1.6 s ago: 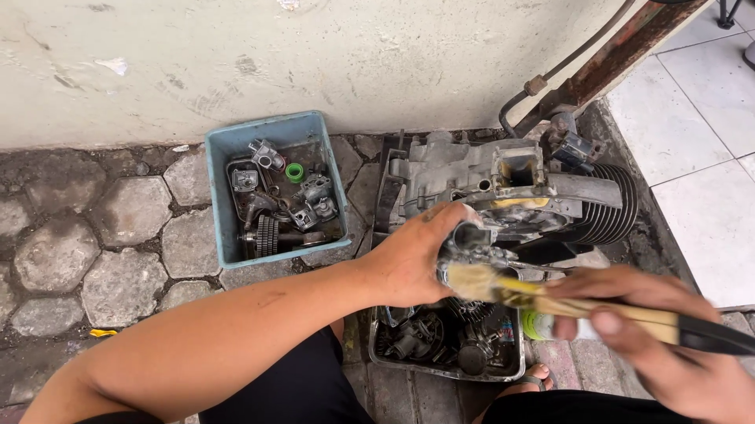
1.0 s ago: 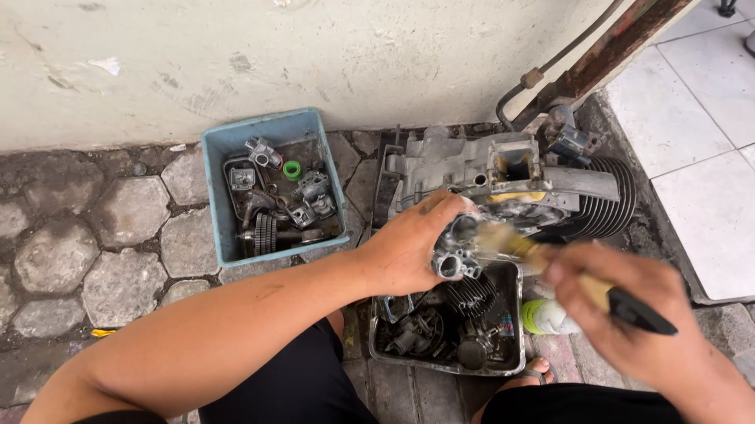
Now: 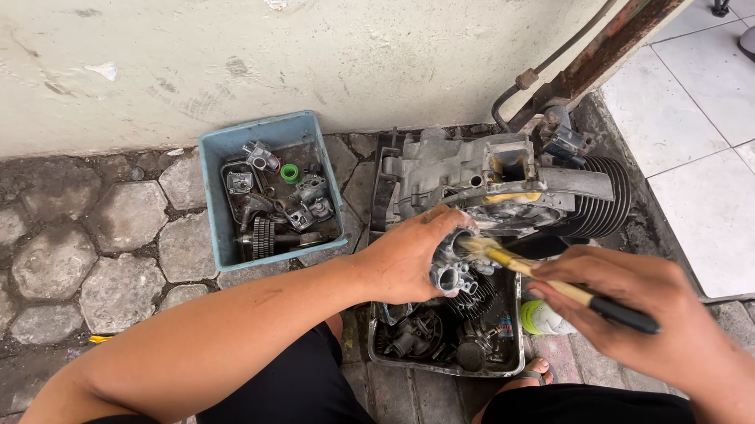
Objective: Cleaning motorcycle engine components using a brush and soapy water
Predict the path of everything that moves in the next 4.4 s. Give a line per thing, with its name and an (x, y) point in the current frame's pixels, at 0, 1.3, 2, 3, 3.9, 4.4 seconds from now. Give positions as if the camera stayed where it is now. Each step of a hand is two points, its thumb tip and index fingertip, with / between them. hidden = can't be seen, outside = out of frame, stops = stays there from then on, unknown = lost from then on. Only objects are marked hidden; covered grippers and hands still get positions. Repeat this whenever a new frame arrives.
gray metal carburetor body: (454, 265) (461, 269) (457, 265) (467, 278) (469, 276) (469, 288)
left hand: (458, 297)/(473, 229) (463, 302)/(478, 233) (461, 305)/(466, 229) (474, 317)/(474, 243) (476, 314)/(474, 225) (470, 327)/(486, 248)
right hand: (537, 303)/(534, 282) (521, 293)/(528, 287) (528, 278)/(532, 272) (544, 283)/(541, 277) (533, 273)/(537, 268) (533, 277)/(525, 263)

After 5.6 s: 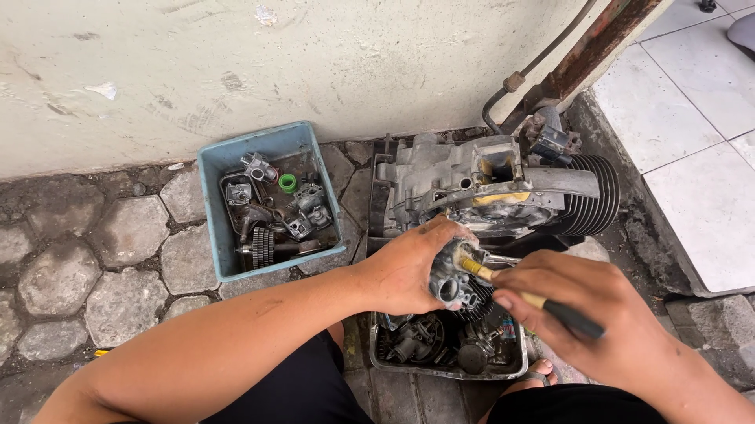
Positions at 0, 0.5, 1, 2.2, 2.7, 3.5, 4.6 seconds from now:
wooden paintbrush with black handle tip: (526, 296) (551, 294) (547, 280) (526, 285) (522, 281) (530, 286) (531, 293)
right hand: (501, 307)/(491, 289) (522, 291)/(528, 284) (529, 289)/(526, 276) (511, 286)/(515, 285) (500, 287)/(493, 271) (506, 295)/(497, 282) (505, 304)/(499, 290)

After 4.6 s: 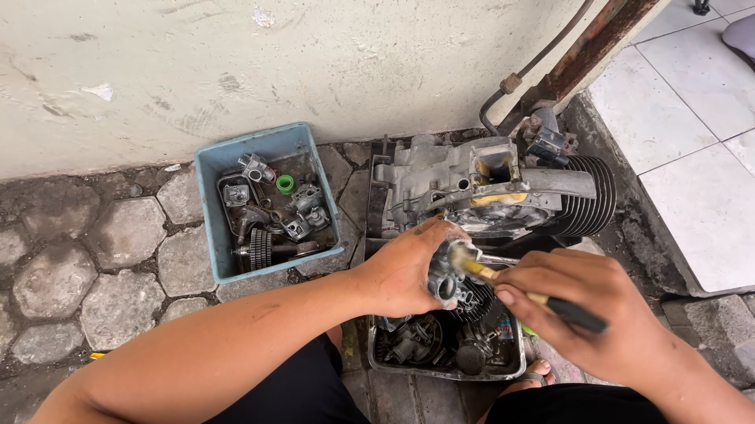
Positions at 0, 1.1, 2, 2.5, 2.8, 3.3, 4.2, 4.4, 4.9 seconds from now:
wooden paintbrush with black handle tip: (527, 293) (541, 272) (538, 272) (524, 279) (527, 286) (543, 275) (540, 284) (571, 284) (560, 298)
right hand: (502, 304)/(497, 291) (519, 273)/(512, 261) (514, 273)/(512, 262) (500, 291)/(499, 279) (506, 299)/(495, 282) (529, 272)/(530, 267) (524, 286)/(520, 281) (560, 280)/(549, 276) (542, 295)/(535, 287)

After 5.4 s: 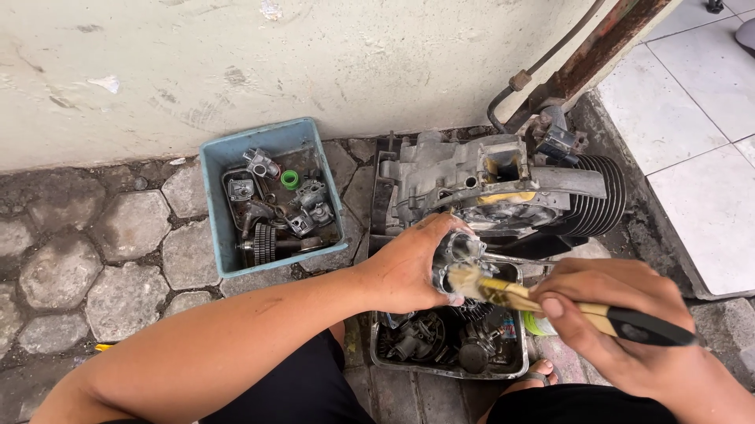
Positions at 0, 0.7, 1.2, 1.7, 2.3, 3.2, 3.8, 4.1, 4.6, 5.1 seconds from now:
gray metal carburetor body: (458, 261) (458, 264) (456, 257) (456, 260) (454, 260) (450, 253) (440, 227) (443, 229) (452, 240) (530, 267)
wooden paintbrush with black handle tip: (569, 309) (541, 307) (532, 310) (572, 285) (575, 269) (570, 269) (524, 299) (550, 285) (573, 273) (581, 231)
left hand: (462, 307)/(467, 238) (465, 310)/(470, 242) (461, 296)/(465, 233) (460, 299)/(463, 227) (465, 299)/(464, 231) (465, 292)/(463, 223) (463, 276)/(446, 215) (459, 276)/(450, 213) (457, 279)/(458, 216) (528, 312)/(548, 237)
right hand: (546, 306)/(541, 300) (515, 312)/(509, 301) (509, 323)/(492, 308) (544, 274)/(549, 277) (557, 282)/(553, 263) (557, 275)/(561, 267) (514, 314)/(517, 311) (544, 299)/(542, 282) (554, 273)/(559, 277) (614, 247)/(589, 227)

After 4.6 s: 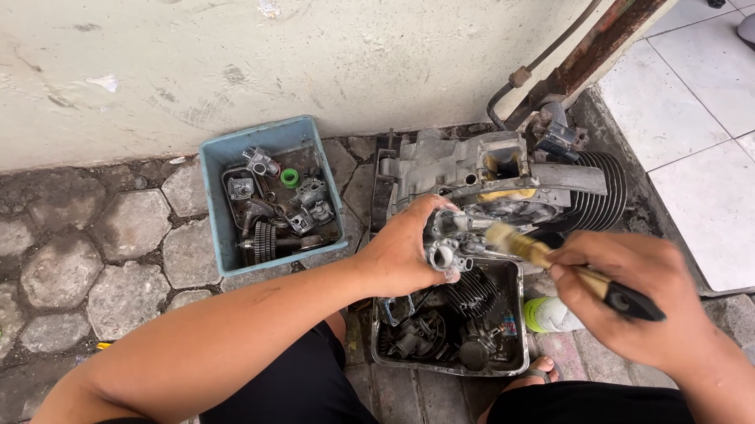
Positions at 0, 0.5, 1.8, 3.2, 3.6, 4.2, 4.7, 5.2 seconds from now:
gray metal carburetor body: (452, 239) (529, 265) (508, 266) (377, 314) (370, 229) (360, 206) stops
wooden paintbrush with black handle tip: (572, 272) (581, 229) (517, 223) (364, 214) (369, 192) (351, 173) stops
plastic bottle of green soapy water with blue cap: (554, 314) (554, 314) (647, 309) (415, 206) (468, 244) (519, 281) (436, 315) (532, 308)
left hand: (456, 278)/(457, 215) (527, 311)/(547, 236) (505, 304)/(525, 235) (384, 323)/(394, 225) (382, 267)/(378, 205) (379, 241)/(366, 183) stops
right hand: (553, 271)/(558, 275) (614, 246)/(589, 225) (670, 316)/(676, 292) (549, 217)/(568, 100) unknown

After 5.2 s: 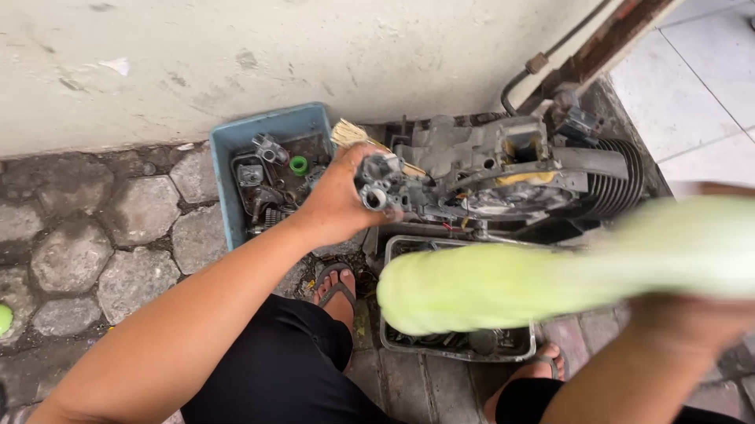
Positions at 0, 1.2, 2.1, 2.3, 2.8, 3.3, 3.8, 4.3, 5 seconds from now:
gray metal carburetor body: (382, 184) (377, 197) (403, 231) (418, 227) (418, 230) (437, 249) stops
wooden paintbrush with black handle tip: (375, 147) (364, 154) (399, 166) (423, 185) (412, 177) (442, 192) stops
plastic bottle of green soapy water with blue cap: (578, 271) (581, 220) (609, 182) (647, 96) (576, 290) (578, 296) (572, 300) (568, 299) (551, 321)
left hand: (404, 219)/(390, 160) (386, 237)/(392, 176) (420, 268)/(423, 198) (430, 268)/(438, 202) (427, 270)/(434, 209) (441, 288)/(455, 223) stops
right hand: (672, 275)/(702, 261) (753, 239)/(753, 188) (560, 202)/(636, 147) (607, 166)/(656, 59) (558, 295)/(540, 254) (548, 302)/(532, 272) (540, 309)/(524, 277) (534, 306)/(520, 272) (519, 332)/(523, 310)

